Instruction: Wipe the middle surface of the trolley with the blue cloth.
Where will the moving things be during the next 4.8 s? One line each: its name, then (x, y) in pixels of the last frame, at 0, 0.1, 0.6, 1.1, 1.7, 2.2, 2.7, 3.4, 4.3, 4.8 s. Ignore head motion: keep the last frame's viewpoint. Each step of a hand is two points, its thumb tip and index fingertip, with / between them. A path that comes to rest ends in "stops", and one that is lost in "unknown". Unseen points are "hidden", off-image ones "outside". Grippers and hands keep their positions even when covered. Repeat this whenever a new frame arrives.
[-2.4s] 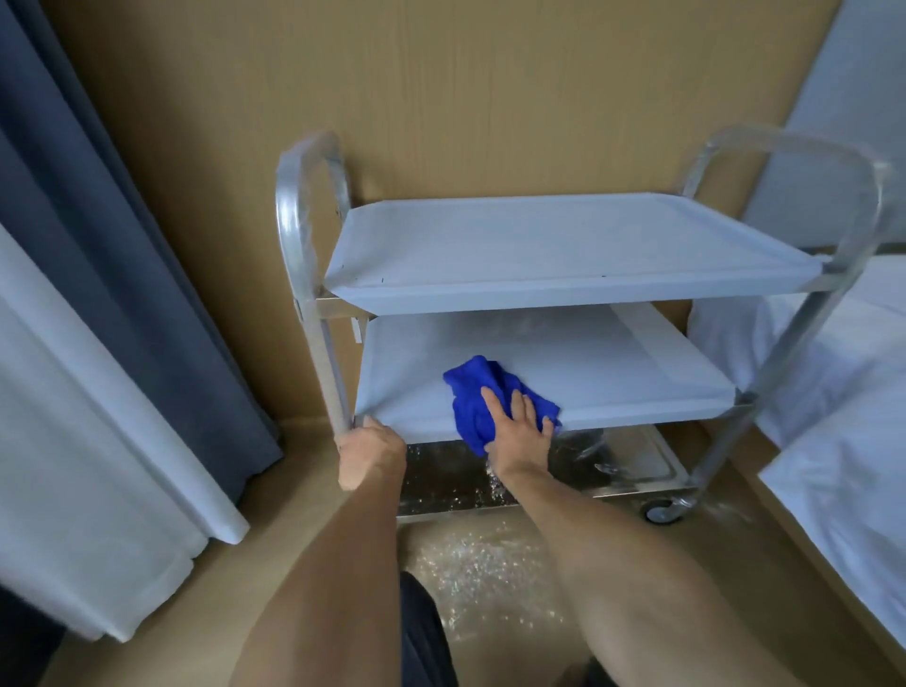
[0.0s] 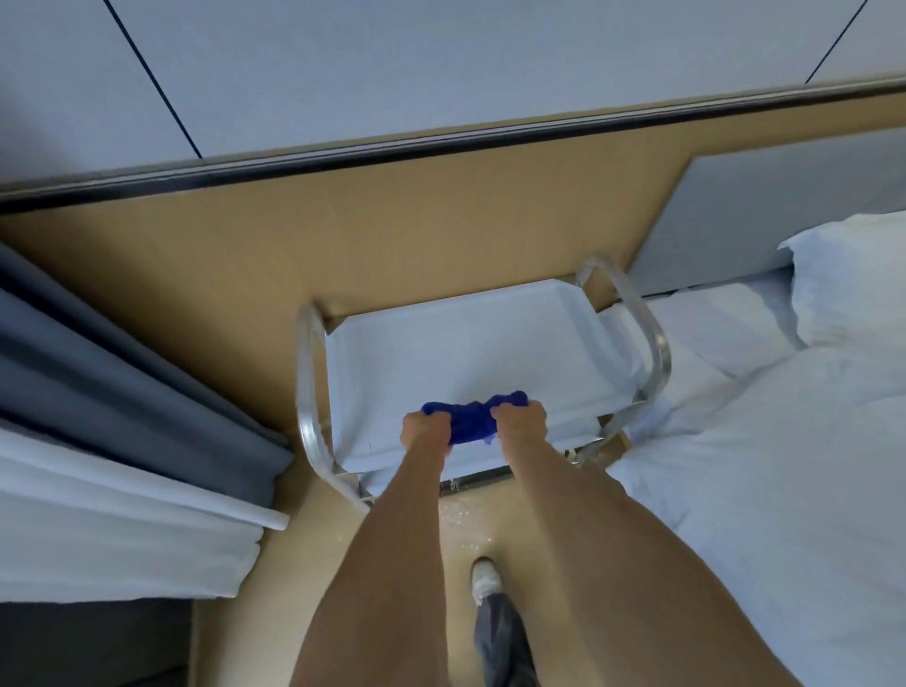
blue cloth: (474, 418) (469, 388) (455, 400) (473, 418) stops
three-tier metal trolley: (474, 385) (474, 385) (474, 385) (474, 385) (483, 387) (478, 420) (487, 480) (456, 499) (395, 529) (403, 527)
left hand: (444, 427)/(438, 420) (445, 390)/(443, 383) (419, 387)/(411, 375) (326, 344)/(334, 338) (302, 379)/(302, 379) (303, 454)/(298, 448) (344, 625)/(338, 626) outside outside (369, 614)/(357, 555)
right hand: (497, 415)/(504, 413) (492, 381)/(508, 366) (492, 393)/(490, 393) (395, 393)/(392, 385) (297, 447)/(302, 446) (309, 529)/(321, 526) outside outside outside (398, 618)/(465, 586)

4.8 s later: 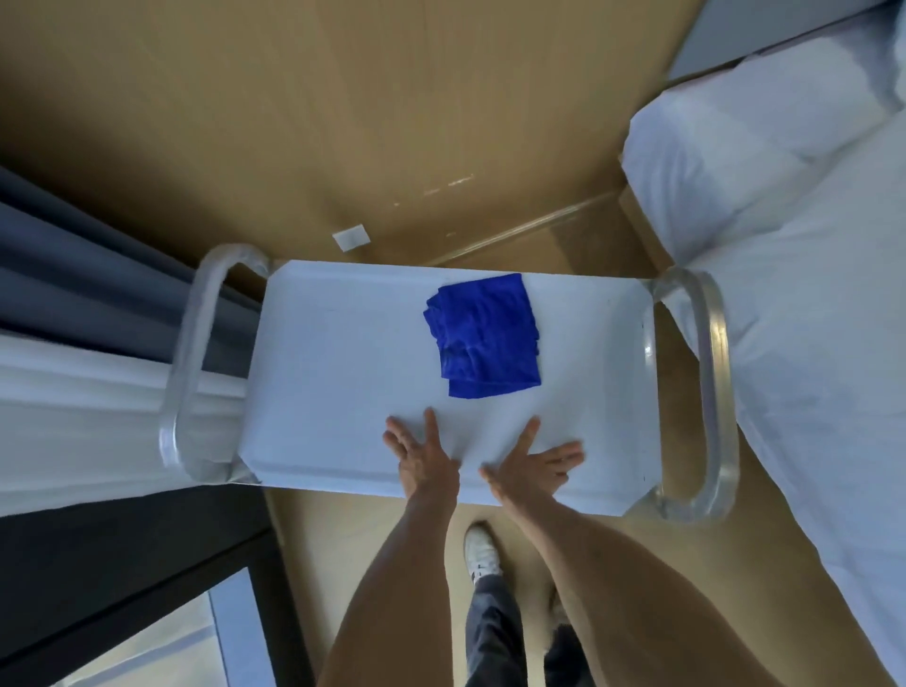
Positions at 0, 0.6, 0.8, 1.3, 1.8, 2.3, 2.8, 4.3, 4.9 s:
blue cloth: (484, 334) (484, 334) (484, 334) (484, 334) (458, 211) (474, 352) (503, 429) (564, 267) (512, 285)
three-tier metal trolley: (453, 382) (450, 280) (451, 259) (461, 247) stops
left hand: (452, 460)/(425, 409) (484, 325)/(450, 285) (486, 291)/(450, 254) (443, 180)/(433, 191) (456, 185)/(463, 193) (466, 312)/(475, 318) (511, 411)/(507, 411) (545, 298)/(534, 279) (483, 317)/(474, 296)
right hand: (481, 459)/(547, 419) (504, 305)/(553, 256) (507, 273)/(553, 225) (488, 130)/(515, 124) (474, 162)/(484, 164) (509, 320)/(502, 327) (520, 399)/(508, 410) (576, 267)/(589, 258) (508, 299)/(518, 277)

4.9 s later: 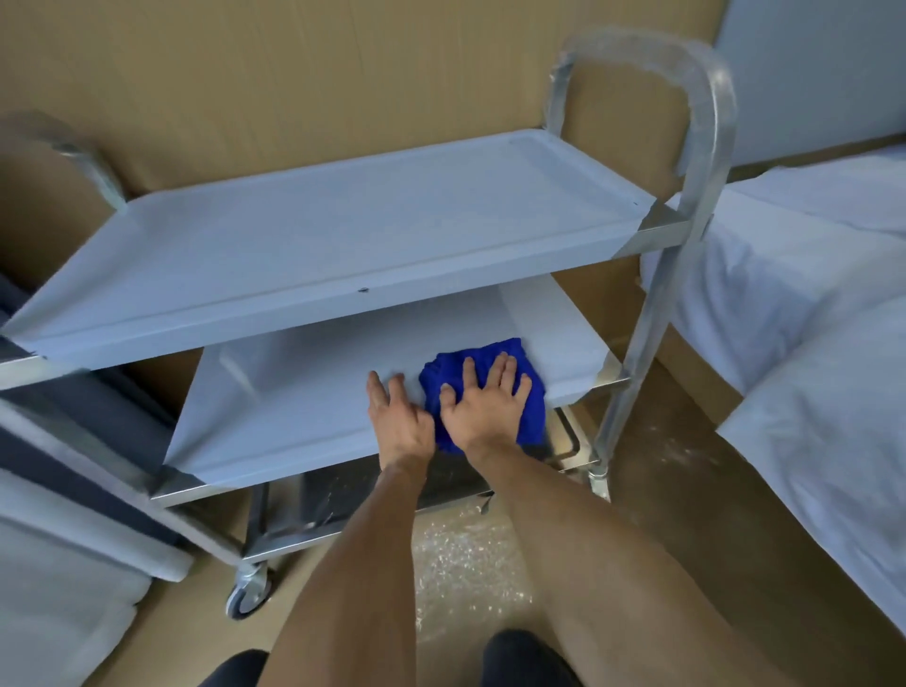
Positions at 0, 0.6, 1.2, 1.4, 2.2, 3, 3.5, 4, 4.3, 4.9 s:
blue cloth: (481, 394) (516, 389) (463, 408) (376, 431) (372, 432) (351, 438) (598, 407) (534, 402) (568, 392) (403, 393)
left hand: (407, 409)/(398, 374) (430, 429)/(408, 396) (287, 486)/(218, 482) (261, 489)/(231, 484) (100, 462)/(129, 474) (175, 482)/(159, 504) (322, 440)/(304, 476) (330, 450)/(316, 463) (331, 443)/(313, 477) (313, 457)/(317, 479)
right hand: (451, 382)/(475, 358) (495, 379)/(519, 364) (431, 438)/(449, 383) (341, 464)/(358, 403) (335, 461)/(355, 404) (334, 468)/(341, 416) (598, 393)/(639, 407) (508, 394)/(546, 390) (549, 376)/(592, 376) (363, 402)/(376, 373)

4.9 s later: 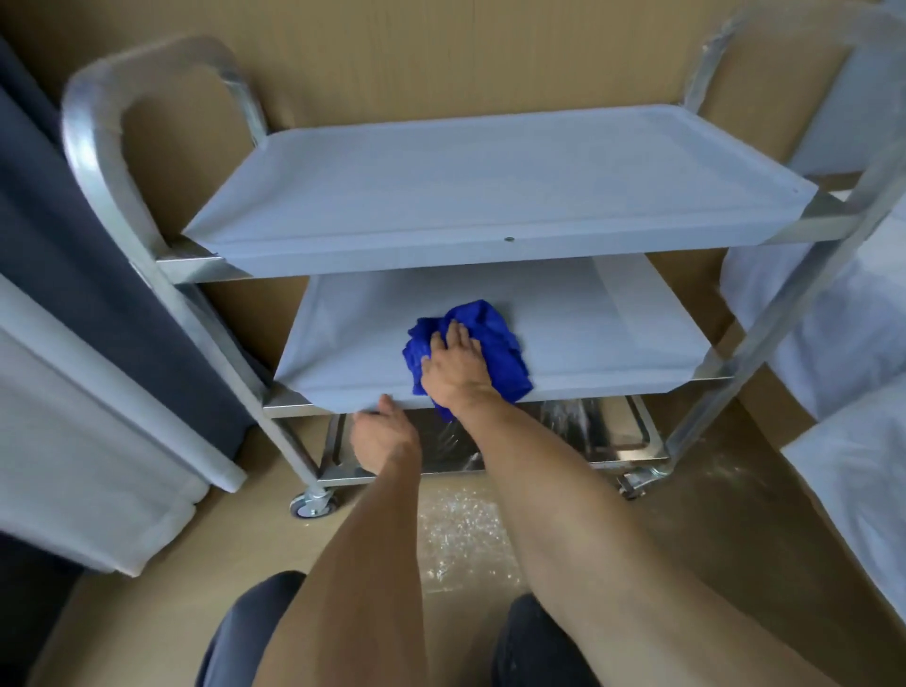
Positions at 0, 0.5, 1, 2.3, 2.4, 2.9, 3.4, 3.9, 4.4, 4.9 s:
blue cloth: (466, 356) (517, 351) (335, 356) (359, 372) (359, 370) (371, 343) (502, 357) (472, 336) (601, 316) (580, 337)
left hand: (377, 398)/(376, 420) (247, 366)/(228, 375) (235, 372)/(247, 379) (262, 369)/(270, 381) (261, 371)/(269, 380) (261, 374)/(271, 385) (286, 381)/(280, 390) (403, 359)/(398, 342) (408, 355)/(399, 352) (475, 349)/(465, 345)
right hand: (428, 357)/(442, 332) (492, 336)/(520, 319) (300, 355)/(318, 334) (334, 375)/(356, 350) (331, 365)/(351, 341) (348, 342)/(374, 326) (474, 343)/(507, 329) (450, 331)/(470, 311) (585, 303)/(612, 293) (561, 328)/(582, 313)

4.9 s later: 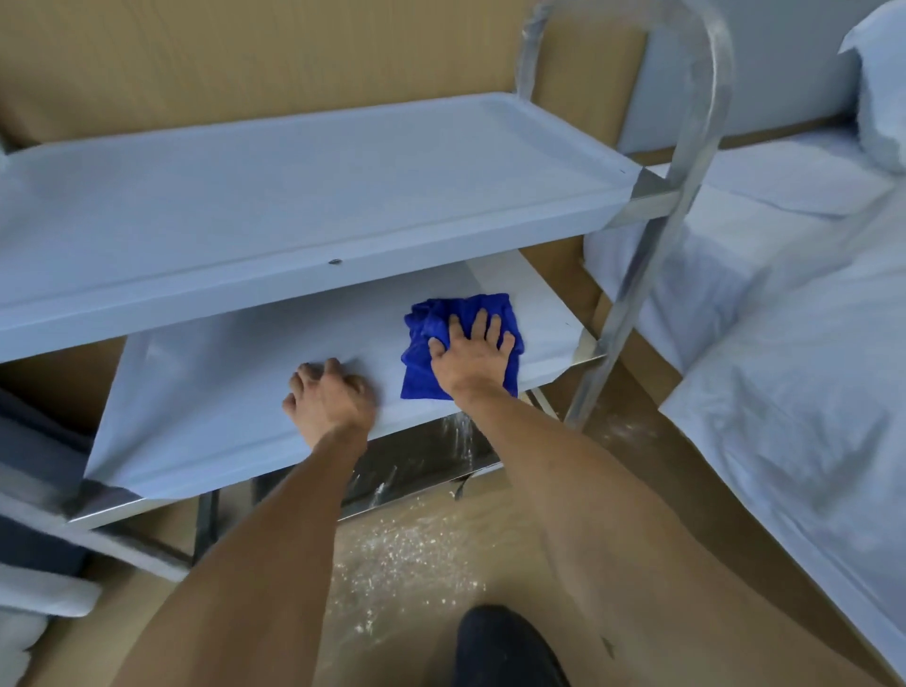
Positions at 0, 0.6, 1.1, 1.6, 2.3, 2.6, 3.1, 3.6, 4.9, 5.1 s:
blue cloth: (462, 343) (470, 295) (522, 346) (491, 297) (558, 327) (545, 299) (440, 324) (459, 319) (359, 345) (320, 331)
left hand: (350, 380)/(339, 376) (356, 366)/(342, 364) (358, 371)/(345, 369) (357, 364)/(349, 362) (374, 369)/(366, 360) (377, 364)/(375, 352) (371, 362)/(367, 357) (226, 414)/(214, 414) (47, 448)/(58, 435) (83, 439)/(13, 431)
right hand: (440, 337)/(460, 316) (454, 284)/(482, 270) (502, 335)/(534, 317) (469, 285)/(497, 270) (547, 315)/(575, 300) (527, 292)/(547, 277) (429, 320)/(435, 301) (439, 319)/(452, 299) (335, 349)/(351, 323) (294, 337)/(309, 311)

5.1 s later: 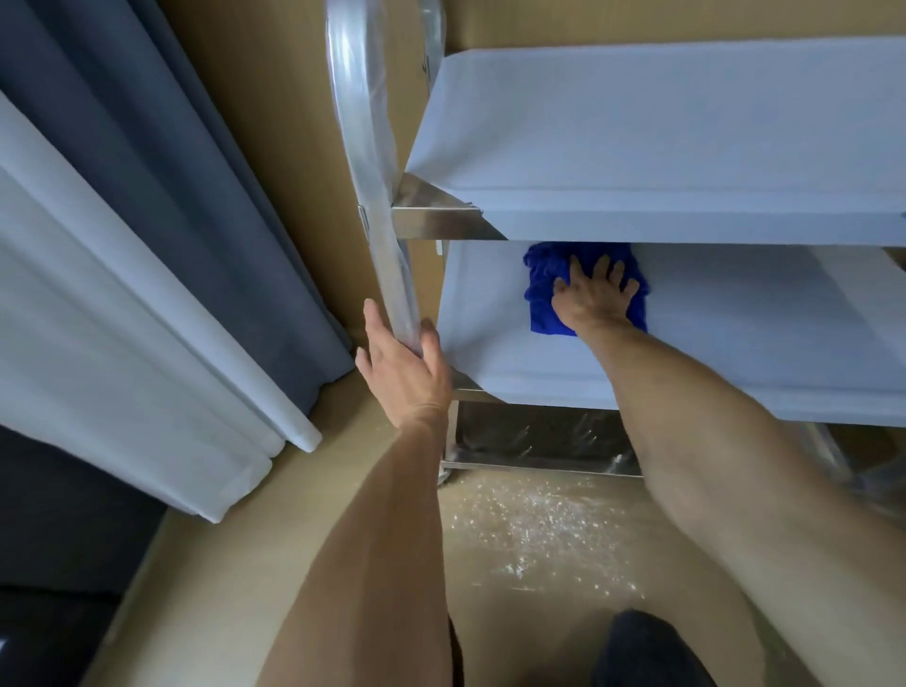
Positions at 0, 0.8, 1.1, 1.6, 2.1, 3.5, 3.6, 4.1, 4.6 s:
blue cloth: (585, 286) (563, 377) (685, 389) (499, 370) (836, 387) (733, 290) (718, 290) (848, 320) (571, 307)
left hand: (419, 324)/(368, 300) (418, 322)/(359, 349) (429, 365)/(384, 358) (440, 375)/(391, 351) (610, 384)/(576, 345) (689, 319)/(630, 299) (689, 319)/(630, 305) (619, 346)/(603, 346) (499, 356)/(476, 351)
right hand: (560, 285)/(576, 262) (568, 421)/(571, 365) (661, 412)/(687, 360) (473, 403)/(482, 352) (812, 404)/(876, 389) (718, 276)/(744, 263) (706, 278)/(726, 267) (826, 316)/(851, 310) (558, 318)/(560, 303)

